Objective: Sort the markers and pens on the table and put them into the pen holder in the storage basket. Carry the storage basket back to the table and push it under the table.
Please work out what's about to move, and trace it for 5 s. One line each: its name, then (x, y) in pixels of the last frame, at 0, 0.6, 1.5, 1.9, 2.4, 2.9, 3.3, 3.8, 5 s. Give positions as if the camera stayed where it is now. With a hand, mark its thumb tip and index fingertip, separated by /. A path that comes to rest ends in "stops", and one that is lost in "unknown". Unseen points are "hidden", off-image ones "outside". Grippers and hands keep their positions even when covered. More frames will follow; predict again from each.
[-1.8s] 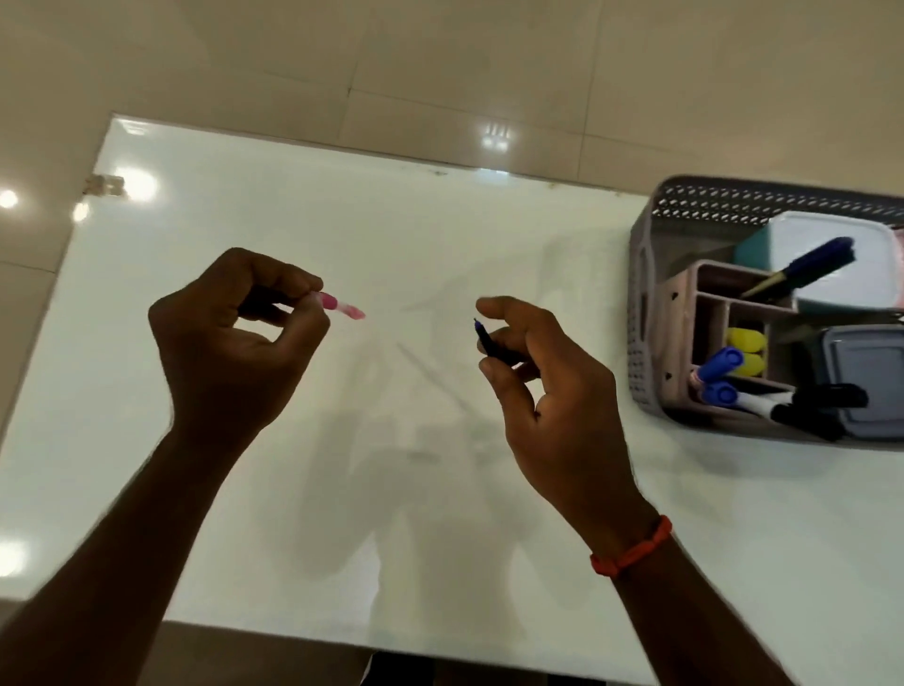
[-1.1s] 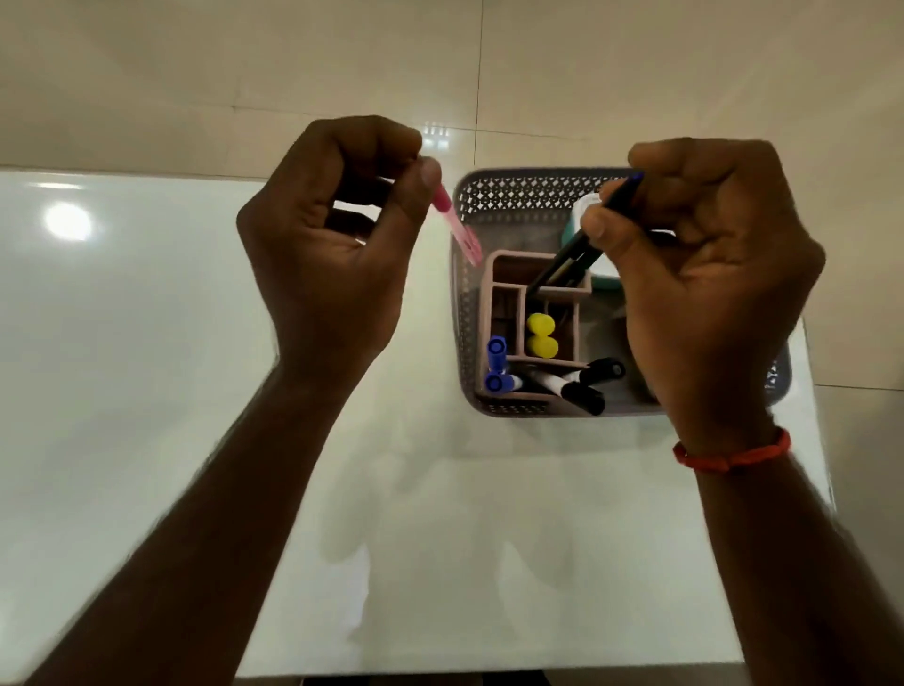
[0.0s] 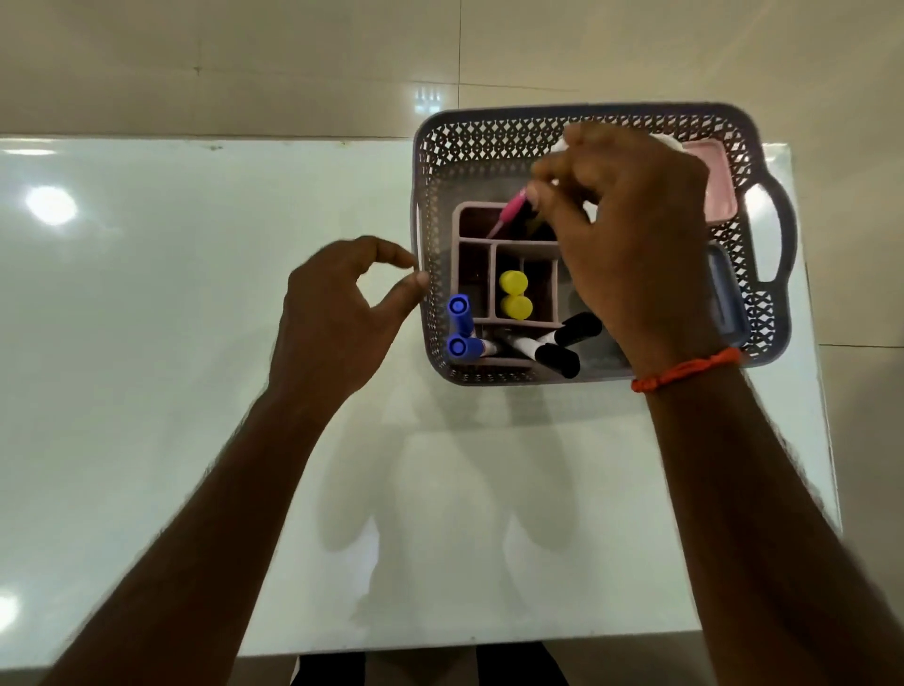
pink pen: (508, 212) (508, 212) (433, 409) hidden hidden hidden hidden hidden hidden
black pen with blue end: (561, 191) (578, 203) (456, 383) (395, 410) hidden hidden hidden hidden hidden
gray perforated storage basket: (590, 246) (590, 246) (500, 408) (494, 461) hidden hidden hidden hidden hidden
left hand: (423, 270)/(406, 255) (402, 294)/(397, 272) (310, 376)/(323, 420) (96, 418)/(151, 496) unknown
right hand: (545, 162)/(546, 148) (736, 258)/(809, 213) (690, 409)/(694, 415) (842, 447)/(818, 448) unknown

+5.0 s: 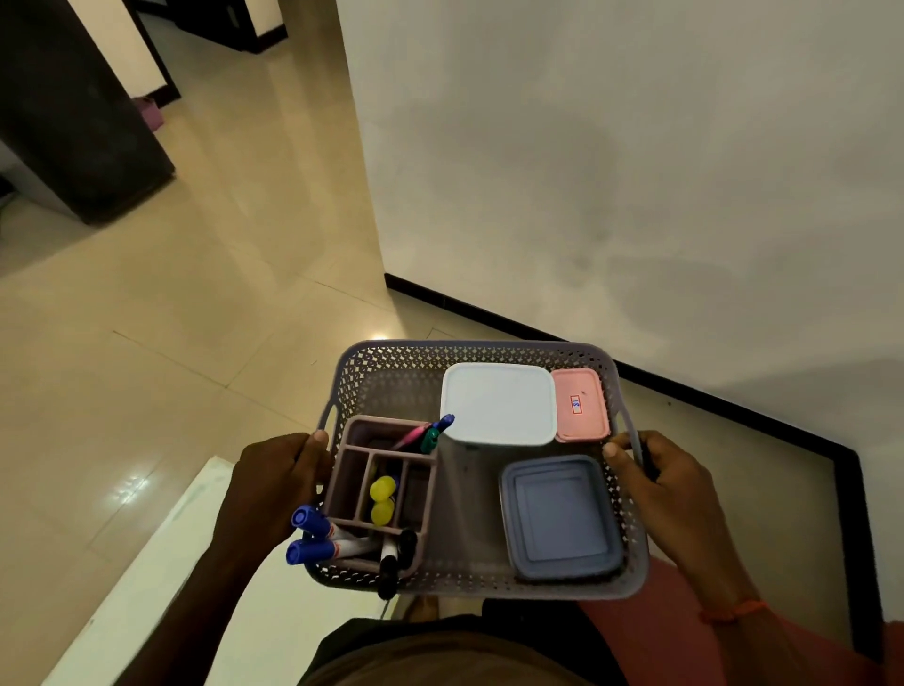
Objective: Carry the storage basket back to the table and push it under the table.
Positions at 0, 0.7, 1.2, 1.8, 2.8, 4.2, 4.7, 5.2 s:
pink pen: (411, 436) (468, 330) (430, 276) (344, 240) (245, 184) (100, 151) (31, 160) outside
black pen with blue end: (436, 427) (485, 319) (442, 261) (350, 224) (246, 173) (97, 143) (25, 152) outside
gray perforated storage basket: (477, 468) (525, 336) (484, 276) (393, 230) (285, 169) (130, 133) (59, 138) outside
left hand: (317, 428)/(332, 469) (393, 347)/(410, 379) (361, 303)/(384, 328) (285, 280)/(313, 302) (207, 228)/(236, 238) (82, 188)/(117, 199) (11, 186)/(57, 203) outside
right hand: (611, 447)/(609, 456) (610, 294)/(609, 297) (547, 220)/(546, 230) (442, 159)/(447, 176) (305, 110)/(310, 122) (127, 83)/(137, 94) (49, 91)/(59, 100) outside

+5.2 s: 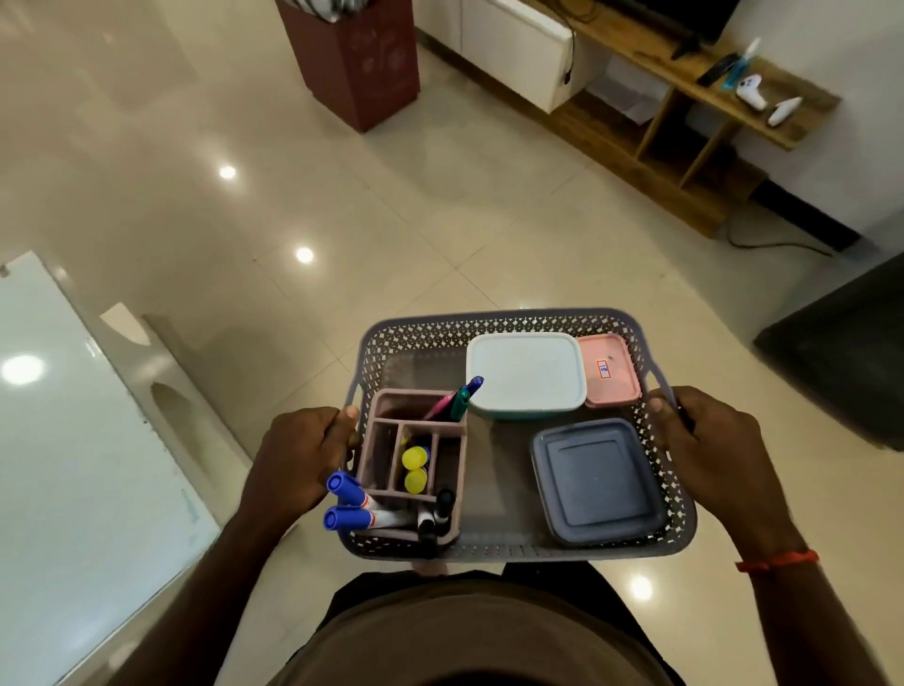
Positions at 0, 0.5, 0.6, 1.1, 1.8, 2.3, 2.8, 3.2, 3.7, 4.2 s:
pink pen: (439, 407) (489, 306) (485, 296) (424, 230) (380, 166) (348, 143) (262, 148) (209, 162) (140, 163) (82, 242)
black pen with blue end: (468, 390) (507, 288) (501, 274) (435, 211) (380, 148) (340, 128) (253, 132) (194, 150) (120, 156) (63, 233)
gray perforated storage basket: (508, 431) (554, 308) (545, 292) (478, 214) (419, 138) (374, 110) (286, 110) (225, 125) (146, 132) (83, 204)
left hand: (350, 403)/(350, 450) (412, 328)/(424, 369) (409, 320)/(423, 361) (364, 269)/(387, 292) (343, 218)/(376, 232) (330, 202)/(366, 215) (255, 210)/(282, 215) (220, 223)/(253, 223) (174, 212)/(199, 206) (120, 300)/(153, 282)
right hand: (656, 399)/(648, 413) (657, 245)/(656, 260) (642, 225)/(645, 243) (549, 139)/(545, 150) (441, 63)/(440, 70) (366, 33)/(367, 42) (268, 25)/(276, 42) (171, 44)/(180, 59) (70, 73)/(81, 84) (37, 139)/outside

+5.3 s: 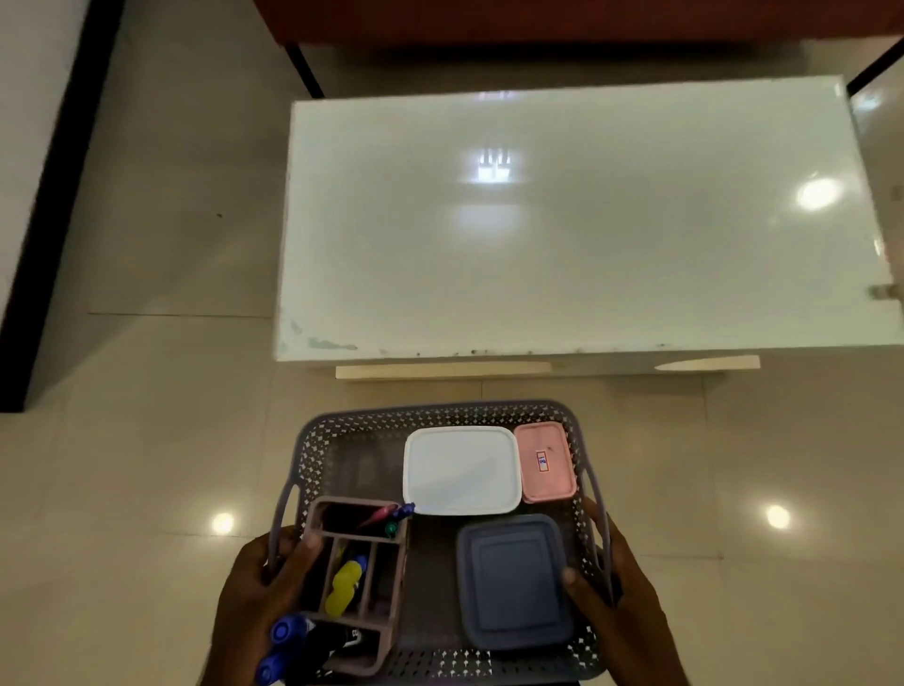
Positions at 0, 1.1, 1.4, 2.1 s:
pink pen: (379, 516) (406, 409) (406, 400) (415, 377)
black pen with blue end: (401, 512) (417, 400) (418, 390) (425, 371)
gray perforated storage basket: (439, 540) (447, 422) (444, 412) (448, 392)
left hand: (315, 539)/(315, 541) (373, 427)/(376, 431) (377, 420)/(375, 419) (393, 397)/(389, 392)
right hand: (558, 577)/(583, 503) (524, 455)/(524, 421) (519, 440)/(518, 409) (508, 422)/(511, 397)

